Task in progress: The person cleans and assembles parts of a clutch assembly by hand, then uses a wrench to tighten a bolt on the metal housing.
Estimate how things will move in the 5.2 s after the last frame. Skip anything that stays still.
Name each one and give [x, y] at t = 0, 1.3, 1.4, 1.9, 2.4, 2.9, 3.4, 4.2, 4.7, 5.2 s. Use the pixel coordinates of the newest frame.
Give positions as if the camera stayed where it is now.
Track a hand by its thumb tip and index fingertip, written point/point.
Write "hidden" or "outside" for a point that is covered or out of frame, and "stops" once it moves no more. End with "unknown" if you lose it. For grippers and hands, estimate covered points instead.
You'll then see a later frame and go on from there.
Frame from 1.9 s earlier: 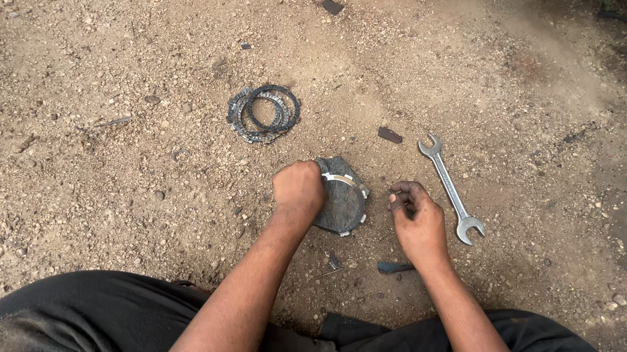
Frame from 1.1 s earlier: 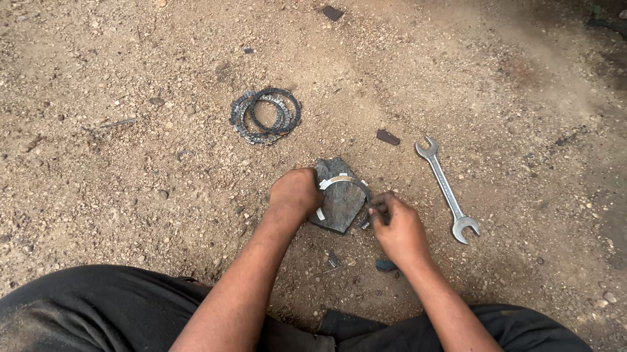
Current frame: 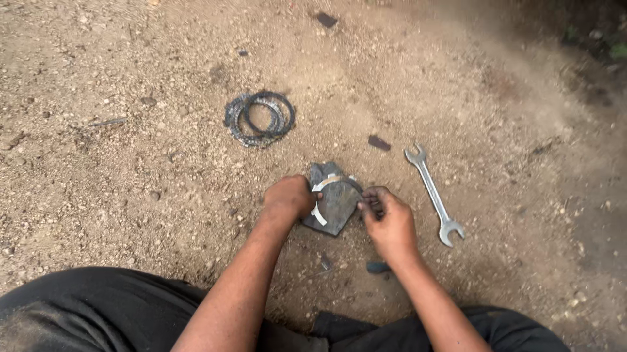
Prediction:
small folded strip of sandpaper: [372, 203] [346, 183] [330, 192] [345, 180] [331, 191] [335, 188] [342, 185] [344, 186] [336, 186] [331, 195]
left hand: [323, 197]/[306, 194] [326, 199]/[307, 194] [324, 200]/[306, 196] [326, 200]/[305, 196] [327, 200]/[307, 200] [327, 210]/[310, 200] stops
right hand: [361, 204]/[365, 194] [341, 182]/[340, 176] [328, 191]/[328, 188] [342, 181]/[341, 178] [333, 193]/[329, 189] [336, 187]/[330, 181] [345, 188]/[337, 180] [347, 188]/[340, 180] [342, 193]/[336, 186] [340, 201]/[327, 187]

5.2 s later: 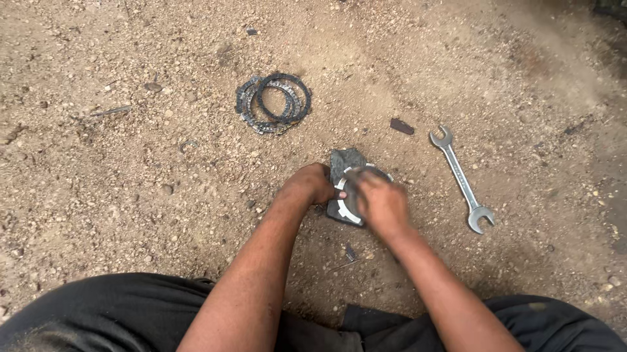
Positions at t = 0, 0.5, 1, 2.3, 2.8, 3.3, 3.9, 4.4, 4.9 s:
small folded strip of sandpaper: [353, 182] [347, 185] [360, 176] [360, 176] [370, 170] [364, 176] [370, 170] [369, 169] [364, 174]
right hand: [362, 189]/[348, 174] [351, 188]/[344, 177] [370, 184]/[356, 172] [364, 181]/[354, 173] [372, 175]/[366, 163] [370, 178]/[359, 171] [368, 175]/[363, 167] [372, 174]/[367, 168] [367, 175]/[360, 170]

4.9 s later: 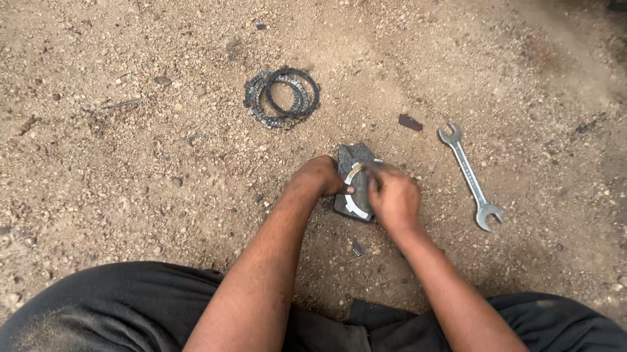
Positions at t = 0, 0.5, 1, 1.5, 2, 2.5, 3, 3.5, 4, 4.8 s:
broken C-shaped clutch plate: [359, 168] [360, 170] [364, 167] [375, 160] stops
small folded strip of sandpaper: [370, 173] [361, 186] [386, 166] [411, 149] [418, 151] [391, 184] [417, 212] [420, 190] [426, 190] [407, 182]
left hand: [354, 192]/[334, 175] [353, 195]/[333, 181] [353, 193]/[336, 178] [347, 173]/[347, 166] [349, 179]/[342, 170] [362, 181]/[329, 177] [357, 177]/[324, 170] [358, 180]/[330, 171] stops
right hand: [373, 174]/[366, 169] [365, 183]/[359, 180] [380, 166]/[379, 158] [415, 149]/[412, 144] [425, 143]/[419, 140] [382, 182]/[379, 174] [401, 212]/[396, 207] [417, 182]/[408, 182] [447, 166]/[415, 196] [414, 177]/[407, 200]

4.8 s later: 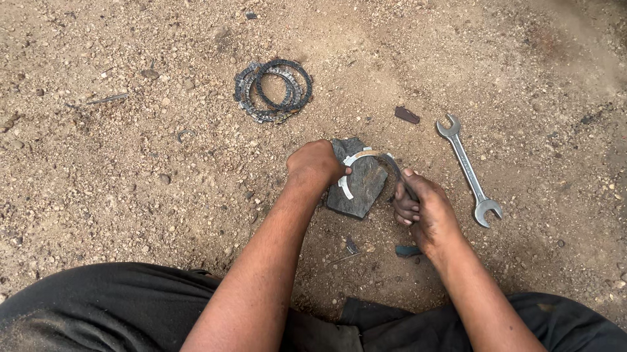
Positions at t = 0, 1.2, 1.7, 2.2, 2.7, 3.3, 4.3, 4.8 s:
small folded strip of sandpaper: [401, 176] [366, 159] [373, 152] [369, 156] [351, 169] [391, 149] [346, 164] [347, 156]
left hand: [351, 173]/[325, 166] [352, 175]/[321, 168] [353, 171]/[324, 174] [352, 172]/[321, 173] [349, 174]/[323, 174] [347, 176]/[329, 161] [336, 177]/[319, 170] [330, 175]/[321, 168]
right hand: [408, 170]/[401, 194] [376, 172]/[363, 160] [383, 168]/[373, 152] [384, 173]/[366, 155] [360, 187]/[350, 158] [392, 153]/[386, 138] [366, 166]/[341, 156] [368, 172]/[350, 154]

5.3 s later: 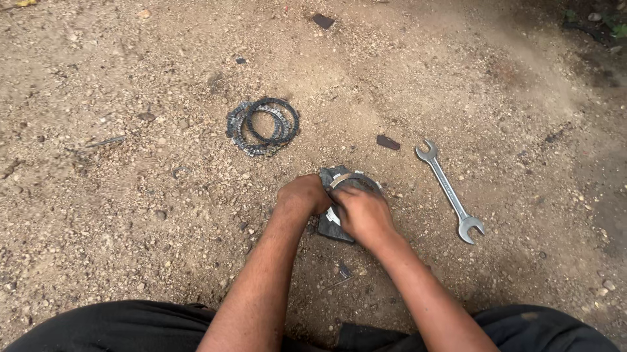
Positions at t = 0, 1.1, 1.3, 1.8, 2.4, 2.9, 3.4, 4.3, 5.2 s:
small folded strip of sandpaper: [333, 197] [349, 180] [334, 192] [334, 196] [337, 197] [338, 200] [339, 194] [336, 202] [335, 192]
right hand: [345, 204]/[333, 193] [358, 184]/[346, 173] [355, 203]/[334, 188] [350, 201]/[334, 187] [350, 208]/[337, 195] [358, 208]/[339, 194] [347, 206]/[335, 190] [346, 207]/[335, 193] [350, 201]/[336, 187]

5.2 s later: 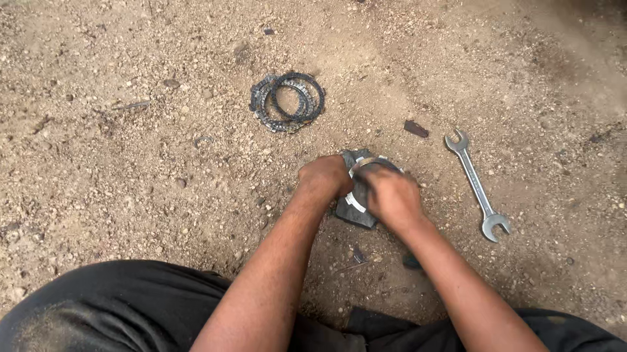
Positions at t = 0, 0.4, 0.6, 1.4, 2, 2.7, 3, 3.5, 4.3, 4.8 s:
broken C-shaped clutch plate: [369, 160] [377, 157] [371, 159] [374, 157] [371, 159] [370, 159] [372, 159] [391, 173] [382, 172] [380, 173]
small folded strip of sandpaper: [361, 174] [364, 175] [357, 171] [368, 180] [396, 164] [381, 149] [387, 154] [406, 173] [393, 178] [392, 170]
left hand: [344, 186]/[337, 177] [352, 184]/[343, 176] [349, 185]/[342, 173] [358, 182]/[347, 176] [347, 187]/[341, 178] [352, 185]/[342, 177] [353, 179]/[345, 173] [352, 166]/[350, 159] [375, 217]/[368, 143] [368, 216]/[370, 142]
right hand: [375, 184]/[361, 169] [375, 184]/[365, 175] [370, 181]/[356, 166] [379, 185]/[373, 174] [395, 165]/[391, 157] [386, 155]/[384, 144] [389, 161]/[391, 150] [398, 182]/[401, 178] [386, 186]/[387, 185] [389, 171]/[388, 166]

